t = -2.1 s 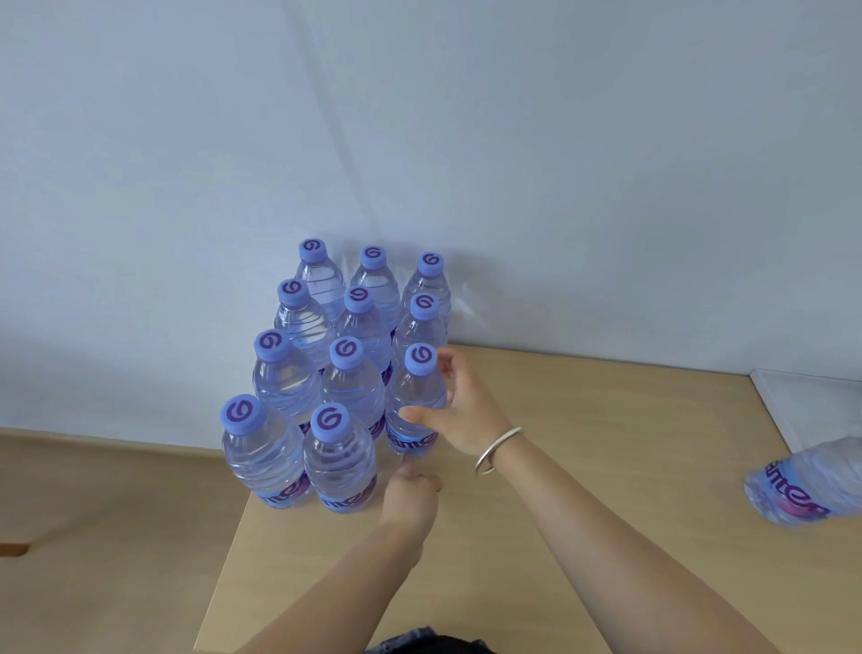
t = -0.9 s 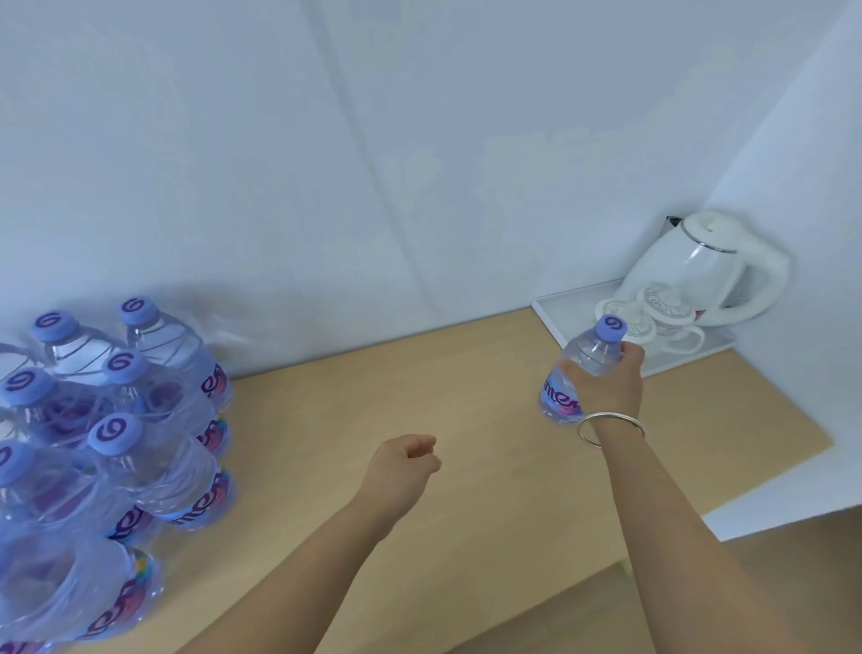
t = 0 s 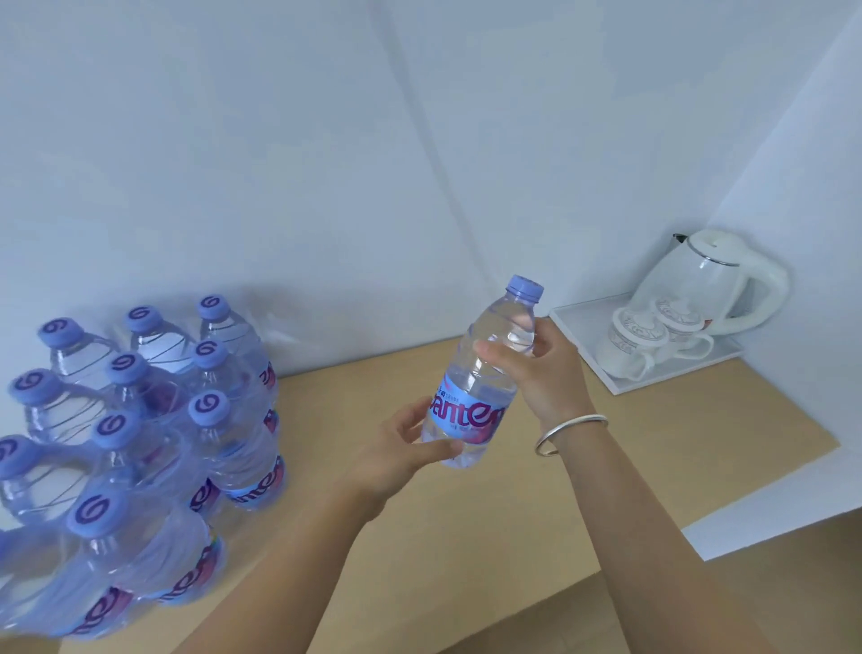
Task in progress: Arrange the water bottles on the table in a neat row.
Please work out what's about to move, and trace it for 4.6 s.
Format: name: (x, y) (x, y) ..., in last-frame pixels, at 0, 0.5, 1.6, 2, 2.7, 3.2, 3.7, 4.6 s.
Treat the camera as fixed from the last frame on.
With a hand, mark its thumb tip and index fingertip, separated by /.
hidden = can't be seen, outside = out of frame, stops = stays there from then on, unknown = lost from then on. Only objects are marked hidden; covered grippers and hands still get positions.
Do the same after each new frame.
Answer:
clear water bottle with blue cap: (482, 376) (337, 408) (245, 519) (255, 516) (232, 523) (240, 520) stops
left hand: (466, 446)/(451, 403) (338, 501)/(370, 469) (283, 606)/(262, 554) (257, 563)/(249, 579) (98, 632)/(126, 624) outside/(16, 429) (32, 398)/(109, 414) (33, 395)/(117, 420)
right hand: (475, 345)/(491, 330) (336, 343)/(365, 344) (212, 527)/(223, 472) (211, 545)/(234, 480) (185, 565)/(202, 498) (248, 346)/(256, 368) (227, 339)/(241, 391) (243, 354)/(250, 382)

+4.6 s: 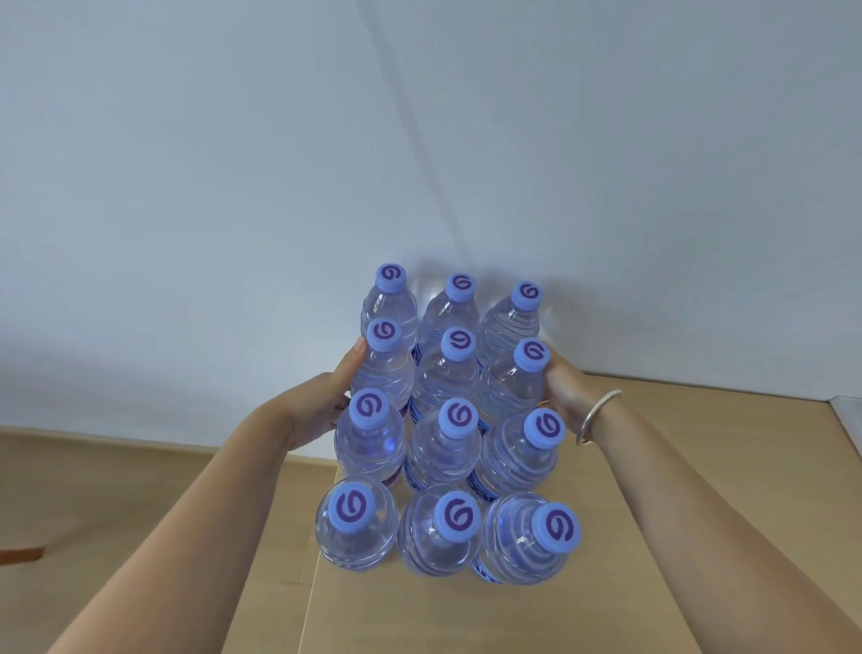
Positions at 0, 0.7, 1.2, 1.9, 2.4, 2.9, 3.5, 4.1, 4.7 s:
left hand: (373, 339)/(402, 373) (378, 342)/(410, 367) (373, 339)/(406, 364) (356, 328)/(376, 370) (379, 293)/(395, 326) (351, 363)/(362, 371) (345, 442)/(363, 462) (340, 438)/(360, 452) (312, 477)/(337, 501)
right hand: (517, 344)/(499, 367) (528, 344)/(508, 363) (527, 347)/(507, 367) (529, 329)/(506, 365) (527, 306)/(497, 332) (547, 362)/(532, 366) (522, 488)/(507, 465) (526, 477)/(509, 455) (549, 502)/(527, 516)

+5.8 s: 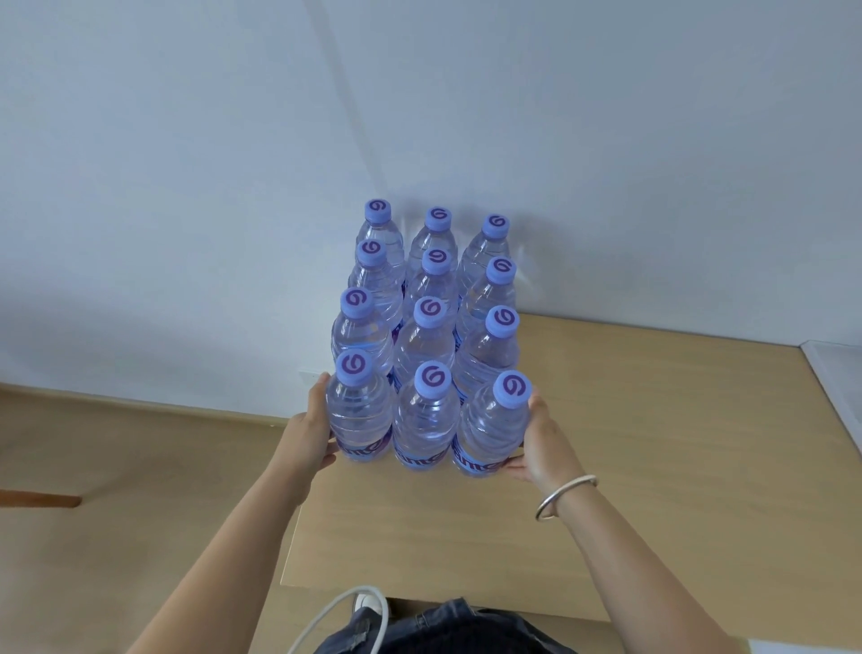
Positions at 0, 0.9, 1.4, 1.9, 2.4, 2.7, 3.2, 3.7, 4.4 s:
left hand: (321, 375)/(354, 406) (408, 445)/(328, 369) (406, 441)/(312, 360) (447, 436)/(408, 348) (448, 420)/(404, 343) (480, 379)/(440, 314) (462, 394)/(422, 379) (465, 397)/(425, 372) (449, 317)/(423, 310)
right hand: (531, 389)/(497, 400) (459, 470)/(493, 438) (452, 463)/(483, 431) (465, 449)/(504, 396) (473, 452)/(498, 403) (518, 354)/(522, 322) (490, 353)/(500, 318) (490, 352)/(498, 319) (479, 359)/(484, 325)

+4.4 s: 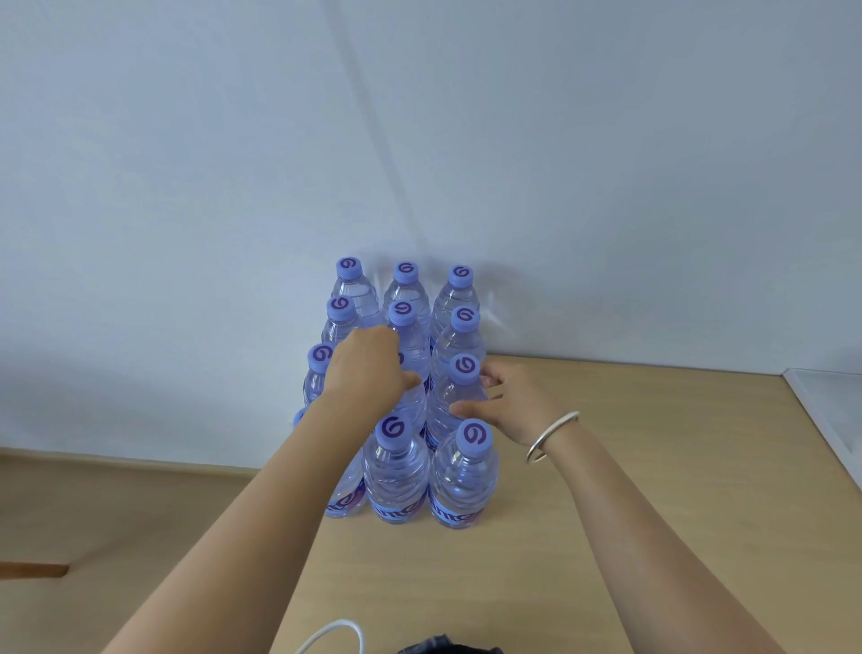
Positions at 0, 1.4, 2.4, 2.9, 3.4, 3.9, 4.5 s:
left hand: (414, 366)/(385, 363) (418, 322)/(396, 312) (427, 271)/(406, 255) (390, 429)/(355, 312) (366, 526)/(327, 432) (373, 502)/(311, 427) (374, 510)/(313, 435)
right hand: (446, 407)/(451, 372) (451, 348)/(460, 323) (460, 290)/(464, 283) (448, 442)/(484, 346) (417, 536)/(466, 461) (406, 511)/(462, 463) (421, 517)/(468, 466)

